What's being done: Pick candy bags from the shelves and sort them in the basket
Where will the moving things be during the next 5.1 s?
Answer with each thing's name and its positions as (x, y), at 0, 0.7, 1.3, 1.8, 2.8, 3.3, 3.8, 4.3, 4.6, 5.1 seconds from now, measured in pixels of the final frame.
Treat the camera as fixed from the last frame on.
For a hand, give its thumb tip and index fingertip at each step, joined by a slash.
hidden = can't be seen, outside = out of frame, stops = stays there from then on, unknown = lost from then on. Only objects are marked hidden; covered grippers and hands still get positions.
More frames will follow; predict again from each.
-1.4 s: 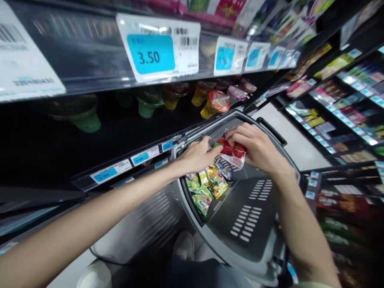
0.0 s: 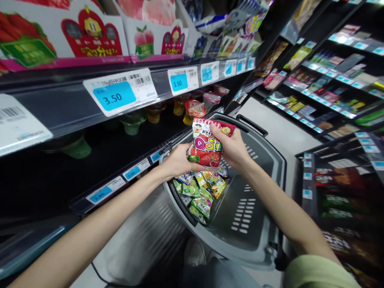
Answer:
right hand: (212, 126)/(210, 131) (216, 123)/(213, 128) (214, 125)/(210, 121) (213, 125)/(208, 124) (210, 128)/(207, 125) (208, 130)/(208, 134) (206, 131)/(210, 137) stops

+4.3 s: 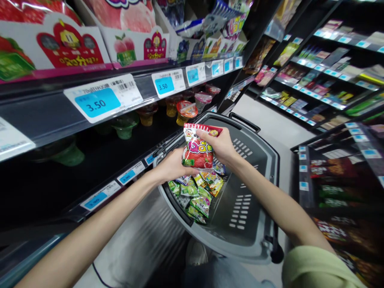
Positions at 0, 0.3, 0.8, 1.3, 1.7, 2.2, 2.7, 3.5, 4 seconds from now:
right hand: (197, 132)/(201, 137) (197, 132)/(200, 136) (197, 133)/(202, 135) (197, 134)/(209, 137) (198, 132)/(205, 133) (198, 132)/(202, 134) stops

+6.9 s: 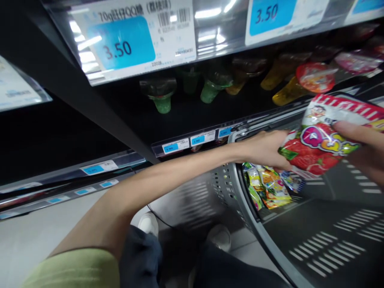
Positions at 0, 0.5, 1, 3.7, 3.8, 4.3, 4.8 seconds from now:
red strawberry QQ candy bag: (327, 136) (327, 137) (327, 137) (331, 140) (337, 143) (351, 141) (382, 164)
left hand: (292, 167)/(297, 155) (291, 166)/(301, 154) (293, 169)/(307, 154) (293, 146)/(297, 128) (295, 131)/(293, 122) (297, 114)/(289, 125) (298, 159)/(327, 160)

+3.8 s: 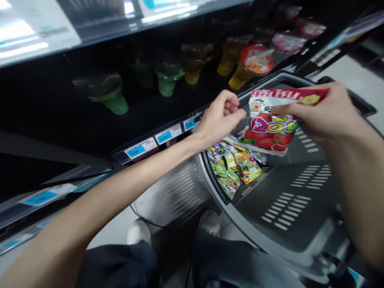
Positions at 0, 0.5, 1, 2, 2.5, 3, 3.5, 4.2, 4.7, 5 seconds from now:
red strawberry QQ candy bag: (276, 121) (285, 117) (302, 135) hidden hidden hidden (274, 105) (255, 111) (265, 114) (273, 106)
left hand: (243, 116)/(240, 107) (240, 100)/(235, 111) (249, 141)/(269, 137) (236, 111)/(229, 117) (237, 114)/(233, 118) (243, 115)/(246, 119) (266, 144)/(267, 82) (260, 97)/(256, 107) (248, 92)/(246, 106) (247, 91)/(236, 84)
right hand: (265, 110)/(279, 104) (278, 109)/(296, 106) (313, 125)/(313, 121) unknown

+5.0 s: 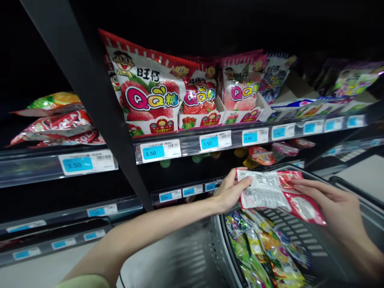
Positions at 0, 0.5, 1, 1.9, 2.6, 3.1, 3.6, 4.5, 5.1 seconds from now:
red strawberry QQ candy bag: (276, 193) (274, 191) (274, 191) (279, 195) (284, 203) (276, 182) (291, 192) stops
left hand: (254, 178)/(249, 170) (250, 178)/(244, 168) (251, 177)/(244, 168) (250, 178)/(247, 171) (254, 183)/(253, 176) (261, 180)/(260, 174) (281, 214)/(277, 208) (276, 217)/(274, 198) (278, 218)/(275, 198)
right hand: (293, 188)/(293, 183) (289, 188)/(291, 179) (286, 193)/(290, 178) (310, 196)/(300, 182) (302, 217)/(301, 203) (290, 186)/(298, 189) (292, 184)/(304, 175) (302, 180)/(305, 179) (301, 181)/(304, 180)

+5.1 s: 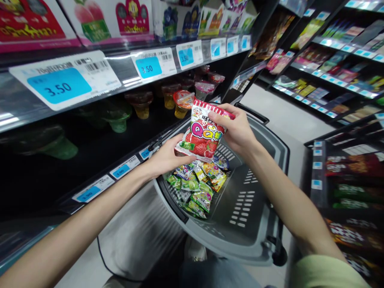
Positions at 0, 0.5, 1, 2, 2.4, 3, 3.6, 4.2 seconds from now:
red strawberry QQ candy bag: (205, 131) (204, 132) (196, 124) hidden hidden hidden hidden hidden
left hand: (199, 159)/(197, 141) (196, 159)/(196, 143) (192, 153)/(187, 140) (32, 32)/outside (8, 36)/outside outside outside/(7, 32) outside/(11, 16)
right hand: (209, 115)/(212, 114) (209, 116)/(212, 114) (200, 132)/(197, 121) unknown

